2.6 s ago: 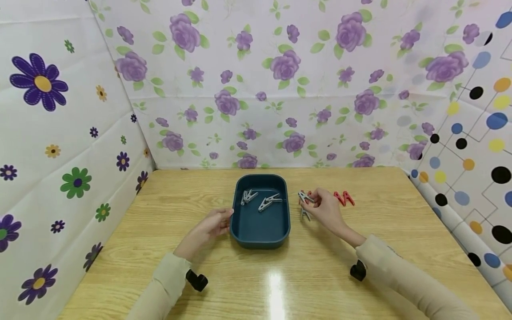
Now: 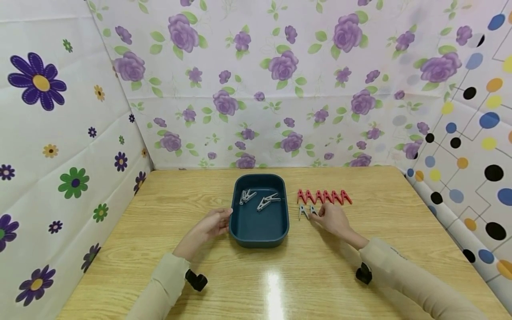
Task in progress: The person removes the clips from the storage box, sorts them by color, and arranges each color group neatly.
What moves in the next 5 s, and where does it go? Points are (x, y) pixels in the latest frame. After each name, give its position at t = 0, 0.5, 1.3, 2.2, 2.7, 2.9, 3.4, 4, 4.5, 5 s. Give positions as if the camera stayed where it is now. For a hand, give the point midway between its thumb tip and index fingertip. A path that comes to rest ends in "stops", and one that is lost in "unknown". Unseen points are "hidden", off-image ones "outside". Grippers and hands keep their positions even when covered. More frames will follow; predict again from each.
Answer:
right hand: (311, 217) (311, 217) (305, 196) (288, 186) (277, 187) (274, 186) (263, 188) (267, 193) stops

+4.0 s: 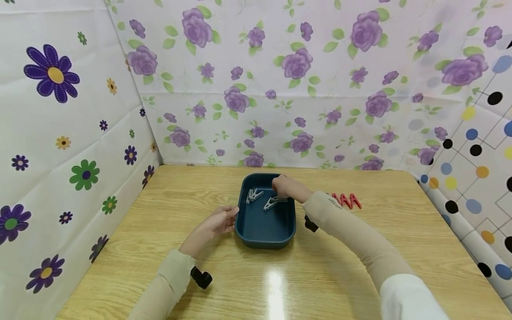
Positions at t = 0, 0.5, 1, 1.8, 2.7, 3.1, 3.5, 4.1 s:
white clothespin: (278, 199) (276, 198) (273, 194) (274, 187) (285, 189) (291, 192) (300, 195) (309, 197)
right hand: (274, 194) (276, 196) (273, 194) (272, 189) (281, 191) (287, 193) (294, 196) (303, 198)

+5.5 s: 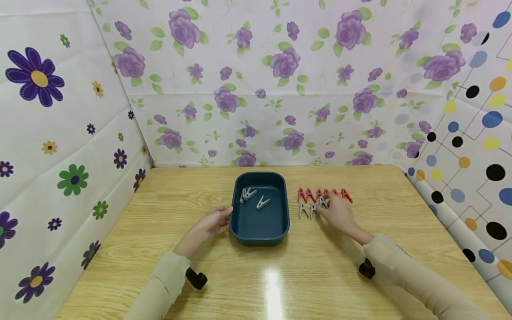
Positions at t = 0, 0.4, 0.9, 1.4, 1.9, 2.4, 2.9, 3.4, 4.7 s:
right hand: (315, 202) (316, 205) (319, 205) (318, 199) (309, 194) (299, 190) (288, 189) (275, 190) (259, 197)

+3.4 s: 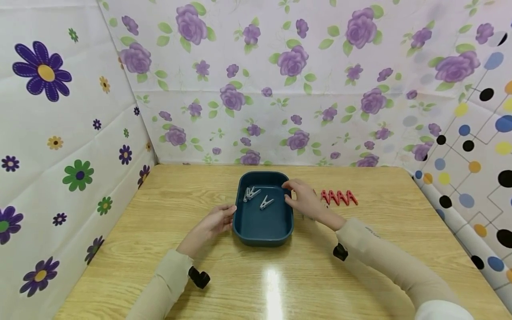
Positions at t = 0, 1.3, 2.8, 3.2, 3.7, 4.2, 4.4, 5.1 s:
white clothespin: (266, 203) (265, 203) (264, 197) (268, 194) (272, 196) (279, 193) (281, 194) (292, 193)
right hand: (280, 191) (263, 197) (265, 197) (269, 195) (274, 199) (279, 196) (281, 197) (291, 196)

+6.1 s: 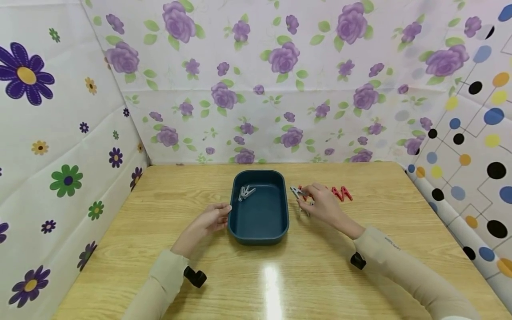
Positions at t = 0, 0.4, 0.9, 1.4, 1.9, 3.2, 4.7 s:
white clothespin: (298, 193) (302, 195) (311, 197) (321, 200) (332, 203) (336, 209) hidden
right hand: (296, 197) (300, 198) (308, 200) (317, 203) (326, 207) (333, 216) (304, 186)

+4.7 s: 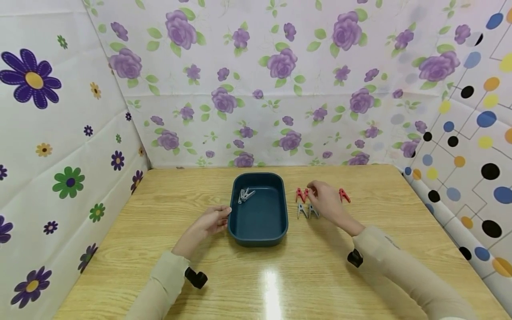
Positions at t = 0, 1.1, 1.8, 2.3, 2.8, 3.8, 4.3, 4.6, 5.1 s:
right hand: (303, 188) (279, 183) (265, 186) (258, 188) (250, 187) (254, 198) (258, 201) (257, 202) (253, 192)

